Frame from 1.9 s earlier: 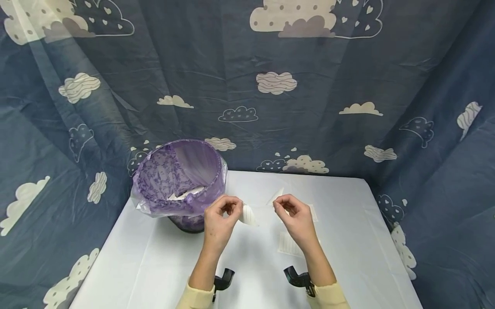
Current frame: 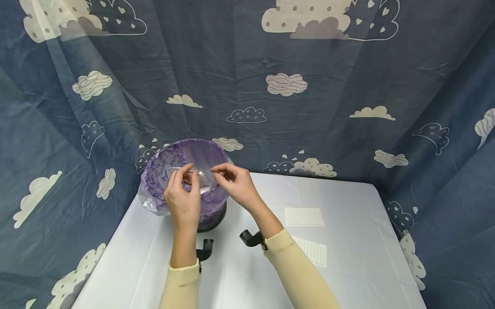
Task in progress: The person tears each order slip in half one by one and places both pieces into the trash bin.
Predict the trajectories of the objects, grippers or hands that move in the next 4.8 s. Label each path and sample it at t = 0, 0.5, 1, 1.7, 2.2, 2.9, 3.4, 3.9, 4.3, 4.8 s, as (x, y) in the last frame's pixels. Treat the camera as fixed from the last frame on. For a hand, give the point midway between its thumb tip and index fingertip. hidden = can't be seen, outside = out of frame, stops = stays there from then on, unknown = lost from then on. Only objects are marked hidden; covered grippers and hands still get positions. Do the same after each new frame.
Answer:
left hand: (202, 168) (202, 168) (217, 171) (251, 184) (271, 196) (288, 212) (297, 226) (306, 237) (312, 244) (311, 246)
right hand: (221, 173) (224, 173) (246, 174) (272, 184) (286, 194) (303, 210) (311, 222) (316, 235) (320, 238) (321, 240)

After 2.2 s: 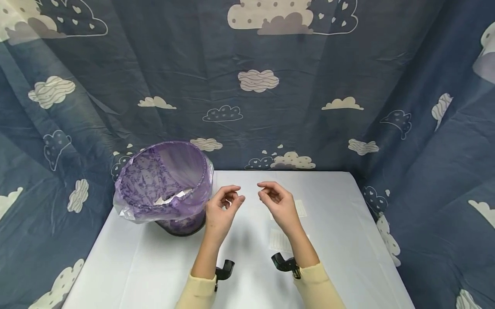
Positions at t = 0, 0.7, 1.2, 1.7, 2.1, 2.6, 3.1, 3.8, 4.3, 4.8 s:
white lined order slip: (286, 241) (286, 241) (286, 241) (286, 241) (286, 241) (286, 241) (293, 243) (296, 244) stops
left hand: (250, 192) (269, 207) (279, 219) (289, 229) (295, 235) stops
right hand: (265, 189) (283, 204) (292, 214) (299, 226) (302, 229) (304, 231) (304, 235) stops

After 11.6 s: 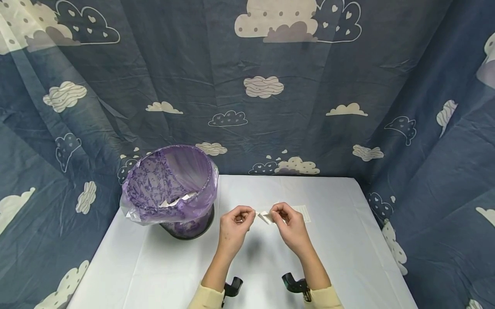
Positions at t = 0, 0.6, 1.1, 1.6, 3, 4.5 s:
white lined order slip: (263, 217) (263, 210) (262, 211) (274, 215) (268, 210) (207, 170)
torn half of white order slip: hidden hidden hidden (253, 205) (244, 211) (199, 186)
left hand: (262, 212) (258, 211) (256, 210) (254, 209) (252, 205) (205, 184)
right hand: (277, 211) (280, 211) (284, 212) (290, 213) (277, 202) (212, 171)

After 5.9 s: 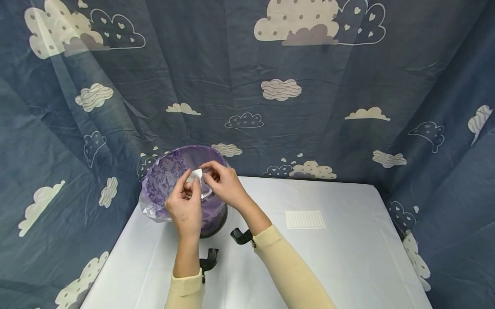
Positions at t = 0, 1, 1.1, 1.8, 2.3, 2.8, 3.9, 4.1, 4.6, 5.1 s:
torn half of white order slip: (189, 180) hidden hidden (184, 199) stops
left hand: (201, 174) (207, 173) (210, 173) (235, 176) (263, 187) (278, 195) (294, 218) (297, 220) (302, 221) (303, 215)
right hand: (210, 172) (224, 168) (230, 168) (271, 175) (290, 188) (310, 199) (315, 216) stops

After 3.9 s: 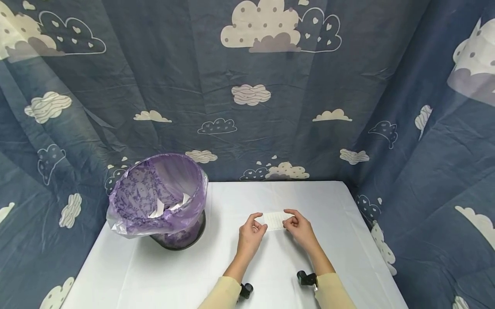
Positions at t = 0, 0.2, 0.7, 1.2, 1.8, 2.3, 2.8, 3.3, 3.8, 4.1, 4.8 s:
left hand: (271, 218) (274, 220) (279, 220) (280, 215) (282, 215) (282, 217) (283, 217) (284, 218) (283, 218) (283, 219) (278, 223)
right hand: (291, 215) (291, 216) (289, 214) (289, 213) (289, 215) (288, 215) (288, 216) (288, 217) (287, 217) (286, 217) (280, 222)

